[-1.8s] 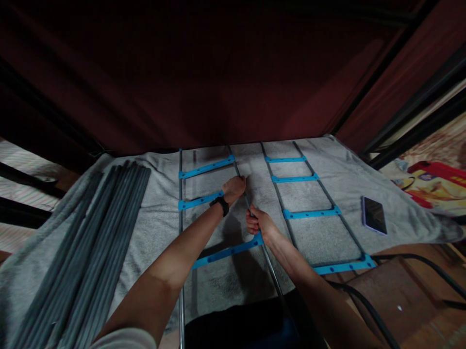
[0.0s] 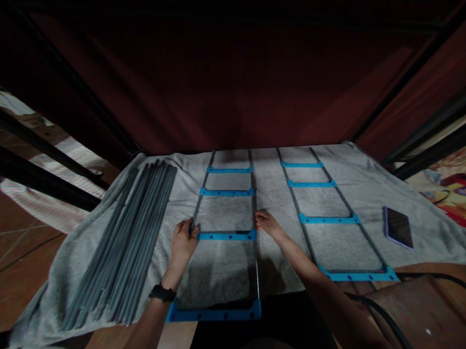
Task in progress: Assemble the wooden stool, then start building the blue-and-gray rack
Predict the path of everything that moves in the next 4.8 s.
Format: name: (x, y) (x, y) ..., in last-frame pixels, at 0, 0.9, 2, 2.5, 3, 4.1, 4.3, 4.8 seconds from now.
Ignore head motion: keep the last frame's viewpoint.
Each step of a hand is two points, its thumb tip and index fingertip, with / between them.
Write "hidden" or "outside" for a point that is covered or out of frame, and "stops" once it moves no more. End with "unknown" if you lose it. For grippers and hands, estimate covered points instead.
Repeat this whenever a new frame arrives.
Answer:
blue-and-gray rack side frame: (227, 193) (226, 192) (228, 185) (233, 193) (232, 206) (225, 199) stops

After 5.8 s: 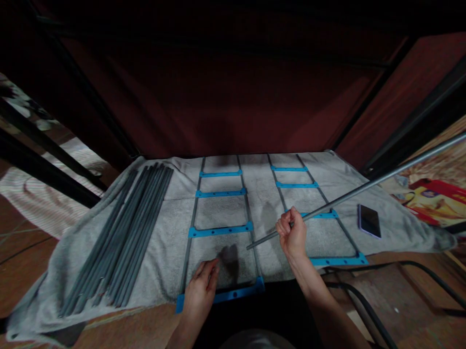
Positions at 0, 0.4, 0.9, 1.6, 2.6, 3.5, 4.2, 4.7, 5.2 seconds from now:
gray metal rod: (335, 203) (322, 175) (312, 166) (279, 143) (301, 161) (294, 166) (294, 129) (275, 109) (264, 106)
left hand: (216, 268)/(220, 261) (218, 271)/(223, 267) (217, 269)/(222, 265) (219, 260)/(224, 258) (240, 233)/(242, 227) (248, 231)/(248, 227) stops
right hand: (293, 208)/(289, 222) (270, 192)/(268, 207) (259, 195)/(260, 208) (241, 197)/(245, 211) (245, 205)/(250, 215) (245, 200)/(248, 212) (255, 152)/(253, 160) (242, 143)/(242, 151) (241, 143)/(240, 149)

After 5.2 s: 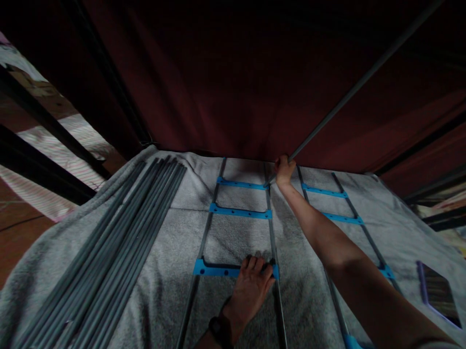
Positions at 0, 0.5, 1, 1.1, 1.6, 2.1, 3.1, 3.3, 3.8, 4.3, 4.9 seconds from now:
gray metal rod: (336, 109) (322, 102) (322, 97) (319, 97) (312, 101) (318, 97) (309, 95) (310, 93) (321, 80) (323, 91) (323, 91)
left hand: (273, 281)/(273, 271) (273, 281)/(273, 272) (273, 280)/(273, 271) (273, 280)/(272, 270) (273, 280)/(271, 271) (274, 280)/(273, 272) (273, 280)/(273, 271) (273, 280)/(272, 271) (272, 281)/(272, 272) (233, 271)/(236, 259) (134, 274)/(140, 266)
right hand: (283, 153)/(279, 162) (275, 155)/(274, 165) (272, 158)/(272, 168) (272, 157)/(272, 167) (276, 153)/(276, 162) (277, 155)/(274, 162) (278, 147)/(275, 158) (278, 147)/(274, 157) (268, 165)/(274, 159) (281, 247)/(279, 235) (283, 257)/(277, 248)

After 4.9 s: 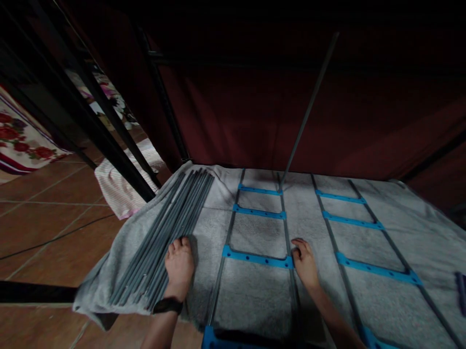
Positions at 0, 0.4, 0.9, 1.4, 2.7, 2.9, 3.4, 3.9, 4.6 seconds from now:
gray metal rod: hidden (188, 231) (199, 237) (278, 265) (384, 138) (384, 136) (353, 133) (372, 139) (372, 139)
left hand: (184, 248)/(185, 245) (185, 244)/(183, 241) (188, 264)/(186, 260) (256, 280)/(261, 275) (225, 261)/(223, 249) stops
right hand: (296, 251)/(291, 243) (297, 251)/(291, 243) (298, 251)/(291, 243) (290, 252)/(284, 250) (322, 168)/(322, 184) (320, 169)/(321, 185) (306, 168)/(313, 183) (323, 160)/(327, 177) (321, 164)/(325, 180)

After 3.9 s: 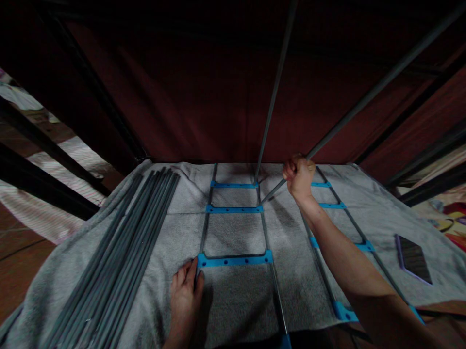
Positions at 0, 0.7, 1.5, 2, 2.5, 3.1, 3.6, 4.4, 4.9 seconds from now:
gray metal rod: (339, 127) (339, 127) (343, 133) (325, 122) (320, 127) (302, 125) (298, 126) (314, 132) (312, 126)
left hand: (199, 275)/(198, 260) (200, 275)/(198, 260) (200, 275)/(197, 260) (201, 274)/(199, 260) (226, 230)/(226, 220) (256, 211)/(261, 212) (257, 212)/(261, 206) (258, 213)/(257, 211) (260, 211)/(258, 209)
right hand: (293, 152)/(298, 169) (292, 156)/(296, 173) (291, 163)/(298, 179) (286, 151)/(290, 166) (283, 155)/(291, 170) (271, 165)/(281, 177) (271, 167)/(274, 177) (270, 170)/(279, 182) (272, 168)/(281, 179)

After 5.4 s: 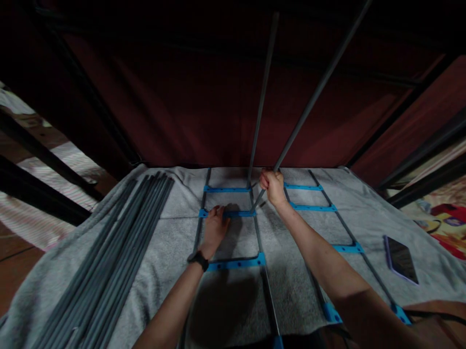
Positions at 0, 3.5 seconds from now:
right hand: (263, 170)/(269, 183) (324, 247)/(318, 241)

